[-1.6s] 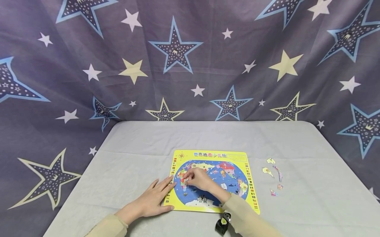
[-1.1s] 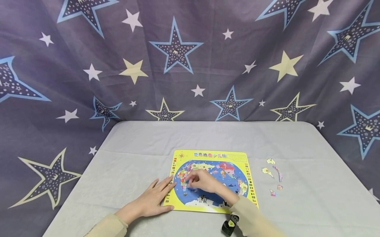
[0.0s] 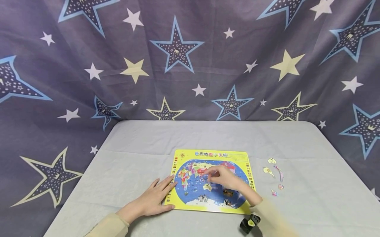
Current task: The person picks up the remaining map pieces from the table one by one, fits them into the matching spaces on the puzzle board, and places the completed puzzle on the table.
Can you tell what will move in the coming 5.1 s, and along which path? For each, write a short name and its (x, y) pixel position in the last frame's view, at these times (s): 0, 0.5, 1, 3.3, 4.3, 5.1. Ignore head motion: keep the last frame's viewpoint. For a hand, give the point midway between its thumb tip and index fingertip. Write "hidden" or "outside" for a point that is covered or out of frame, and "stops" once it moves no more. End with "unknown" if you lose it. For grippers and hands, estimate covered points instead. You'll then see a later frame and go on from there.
right hand: (202, 177) (215, 176) (228, 179) (266, 192) (267, 193) (270, 193)

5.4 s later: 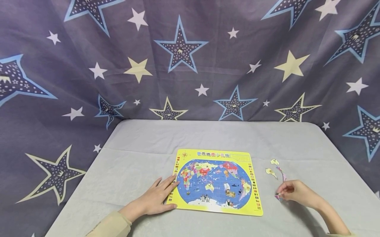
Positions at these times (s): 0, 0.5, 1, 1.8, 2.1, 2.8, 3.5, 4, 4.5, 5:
small pink and blue map piece: (277, 196) (270, 197) (260, 193) (242, 186) (235, 185) (217, 183) (202, 183) (195, 184) (190, 185) (188, 186)
right hand: (274, 195) (267, 193) (257, 190) (238, 184) (232, 182) (214, 180) (200, 180) (193, 181) (187, 182) (185, 183)

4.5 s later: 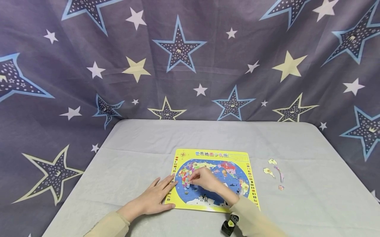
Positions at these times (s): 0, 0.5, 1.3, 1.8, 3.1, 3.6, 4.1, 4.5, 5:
right hand: (185, 181) (183, 182) (182, 185) (181, 186) (181, 186) (187, 184) (196, 178) (205, 175) (218, 170)

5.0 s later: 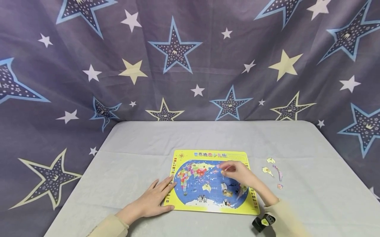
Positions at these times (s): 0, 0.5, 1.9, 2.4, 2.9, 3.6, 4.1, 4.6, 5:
right hand: (216, 170) (231, 166) (261, 155) (264, 157) stops

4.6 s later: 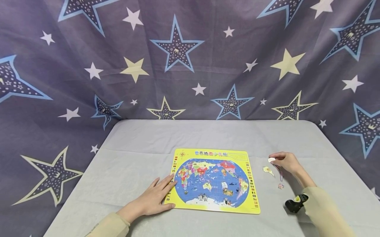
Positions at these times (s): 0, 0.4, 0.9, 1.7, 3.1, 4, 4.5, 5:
yellow Australia map piece: (271, 159) (272, 159) (272, 158) (267, 156) (237, 162) (220, 173) (213, 178) (210, 180)
right hand: (266, 159) (266, 158) (268, 155) (263, 154) (233, 159) (216, 170) (210, 175) (207, 177)

